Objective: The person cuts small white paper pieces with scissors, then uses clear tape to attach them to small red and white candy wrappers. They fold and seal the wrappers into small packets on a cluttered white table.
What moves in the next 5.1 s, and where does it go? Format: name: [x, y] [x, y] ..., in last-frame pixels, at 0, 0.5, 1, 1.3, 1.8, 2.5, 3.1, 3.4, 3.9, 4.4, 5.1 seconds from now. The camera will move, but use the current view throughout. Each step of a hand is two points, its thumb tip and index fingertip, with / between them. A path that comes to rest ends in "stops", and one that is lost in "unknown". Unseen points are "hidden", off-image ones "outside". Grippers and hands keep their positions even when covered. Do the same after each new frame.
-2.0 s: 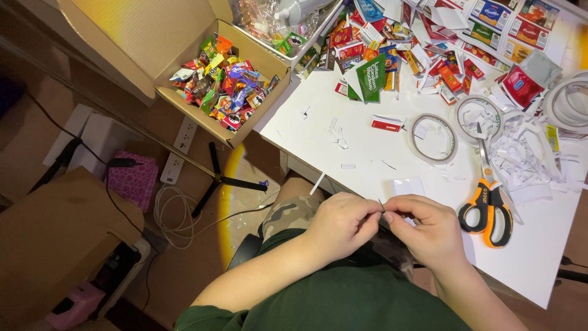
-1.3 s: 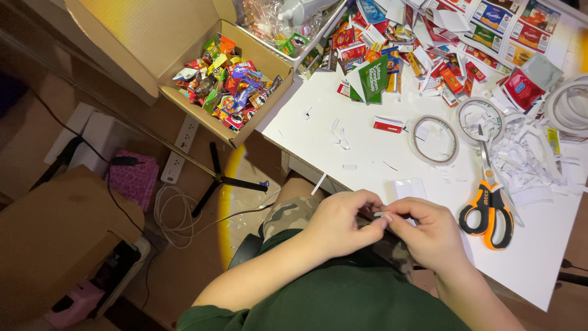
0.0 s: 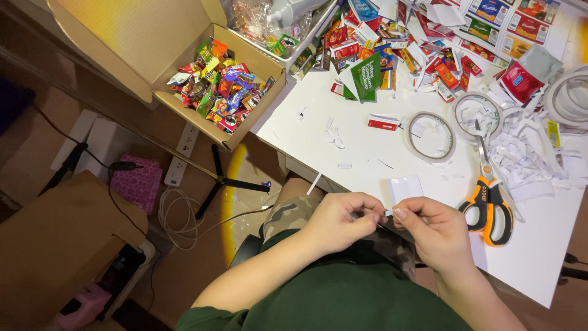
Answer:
small black adhesive strip: [386, 214] [386, 208] [387, 207] [386, 209] [390, 217] [398, 217] [411, 219] [411, 221] [441, 193] [410, 204] [396, 197]
left hand: [377, 217]/[383, 218] [378, 206]/[381, 209] [382, 214]/[383, 216] [383, 213]/[380, 216] [384, 216]/[384, 218] [387, 219]/[391, 223] [397, 222]/[400, 226] [400, 223]/[405, 209] [400, 234]/[409, 215] [367, 212]/[394, 201] [371, 215]/[391, 206]
right hand: [398, 211]/[396, 216] [395, 210]/[393, 207] [394, 214]/[393, 210] [392, 217]/[391, 214] [401, 215]/[393, 213] [416, 213]/[414, 216] [423, 223]/[424, 214] [422, 223]/[418, 222] [455, 195]/[453, 193] [419, 203]/[415, 200] [404, 194]/[404, 191]

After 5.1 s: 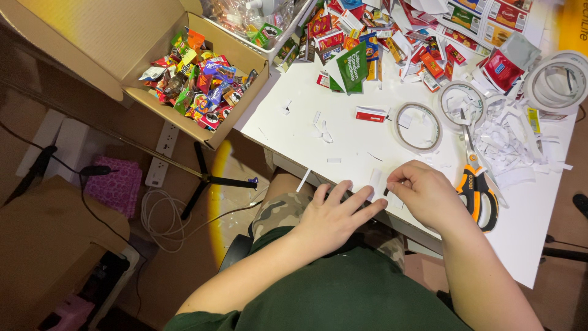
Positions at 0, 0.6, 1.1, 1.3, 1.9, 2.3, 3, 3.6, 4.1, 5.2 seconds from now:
red and white paper candy wrapper: [380, 184] [380, 184] [380, 184] [380, 184] [380, 184] [395, 192] [397, 192] [401, 196] [401, 196] [399, 211]
small black adhesive strip: [386, 191] [386, 187] [386, 191] [386, 191] [388, 193] [388, 191] [388, 189] [387, 195] hidden [382, 207]
left hand: [362, 211]/[381, 201] [362, 206]/[383, 194] [364, 207]/[382, 194] [364, 211]/[381, 198] [353, 216]/[380, 198] [355, 216]/[365, 198] [366, 197]/[366, 190] [370, 203]/[372, 210] [377, 215]/[377, 221] [372, 204]/[363, 204]
right hand: [393, 187]/[393, 184] [399, 183]/[400, 170] [391, 186]/[398, 166] [389, 184]/[397, 165] [411, 170]/[411, 173] [411, 197]/[415, 200] [395, 203]/[389, 200] [384, 214]/[383, 211] [385, 216]/[383, 219] [449, 197]/[440, 187]

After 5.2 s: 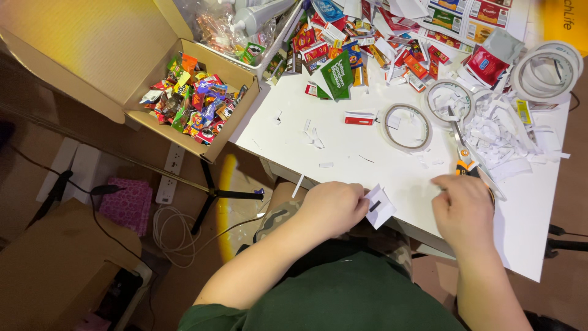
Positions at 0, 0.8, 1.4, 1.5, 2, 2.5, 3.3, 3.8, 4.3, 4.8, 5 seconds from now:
red and white paper candy wrapper: [379, 206] [374, 184] [373, 184] [373, 185] [372, 184] [374, 189] [379, 189] [377, 188] [376, 193] [379, 198] [372, 192]
small black adhesive strip: [375, 206] [371, 187] hidden hidden hidden hidden hidden hidden hidden hidden hidden
left hand: [365, 204]/[357, 205] [349, 198]/[351, 193] [351, 204]/[362, 194] [352, 203]/[363, 192] [353, 200]/[362, 191] [372, 202]/[363, 191] [366, 196]/[368, 196] [368, 202]/[372, 201] [368, 208]/[372, 206] [363, 201]/[366, 197] [355, 193]/[363, 190]
right hand: [445, 193]/[434, 183] [382, 197]/[378, 192] [380, 192]/[374, 187] [381, 193]/[375, 189] [381, 194]/[375, 191] [381, 200]/[382, 192] [385, 189]/[390, 187] [376, 198]/[376, 197] [379, 201]/[379, 206] [412, 198]/[407, 204] [454, 187]/[453, 180]

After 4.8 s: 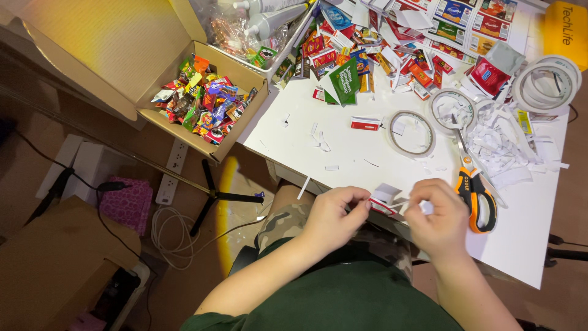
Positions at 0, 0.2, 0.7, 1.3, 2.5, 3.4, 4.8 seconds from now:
red and white paper candy wrapper: [384, 200] [378, 194] [391, 203] [387, 199] [394, 202] [392, 206] [392, 213]
left hand: [368, 202]/[372, 199] [360, 195]/[368, 192] [375, 191]/[382, 187] [377, 191]/[379, 182] [382, 196]/[387, 193] [378, 203]/[381, 194] [386, 211]/[385, 207]
right hand: [416, 201]/[411, 206] [457, 191]/[456, 185] [441, 187]/[430, 185] [386, 208]/[393, 199] [400, 199]/[388, 201] [399, 206]/[400, 198] [402, 212]/[411, 189]

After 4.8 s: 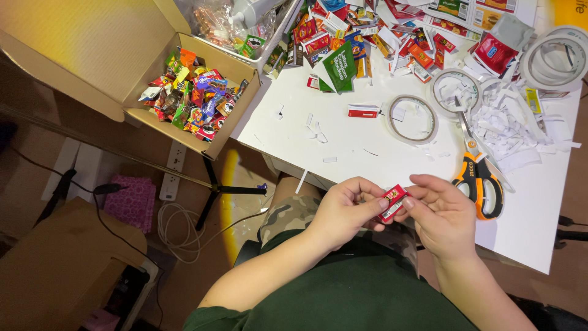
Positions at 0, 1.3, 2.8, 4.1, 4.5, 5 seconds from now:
red and white paper candy wrapper: [392, 203] [395, 213] [391, 209] [394, 221] [388, 213] [387, 210]
left hand: [386, 202]/[385, 197] [389, 212]/[389, 214] [385, 214]/[385, 189] [388, 222]/[386, 213] [384, 210]/[382, 207] [376, 201]/[379, 204]
right hand: [403, 202]/[412, 178] [403, 207]/[402, 193] [389, 220]/[391, 195] [392, 215]/[392, 211] [385, 219]/[386, 191] [385, 215]/[387, 188]

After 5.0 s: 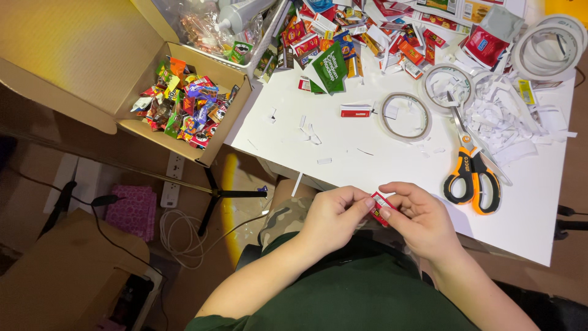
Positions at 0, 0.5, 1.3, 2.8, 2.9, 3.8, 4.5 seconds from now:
red and white paper candy wrapper: [381, 209] [374, 211] [376, 219] [374, 221] [374, 221] [378, 218] [388, 208]
left hand: [370, 200]/[373, 204] [373, 199]/[374, 203] [376, 244]/[383, 210] [373, 236]/[379, 210] [372, 234]/[377, 212] [373, 225]/[377, 206] [371, 211]/[372, 204]
right hand: [380, 214]/[380, 187] [380, 220]/[382, 186] [392, 221]/[390, 207] [383, 229]/[383, 224] [378, 231]/[383, 227] [382, 226]/[381, 219] [383, 218]/[378, 214]

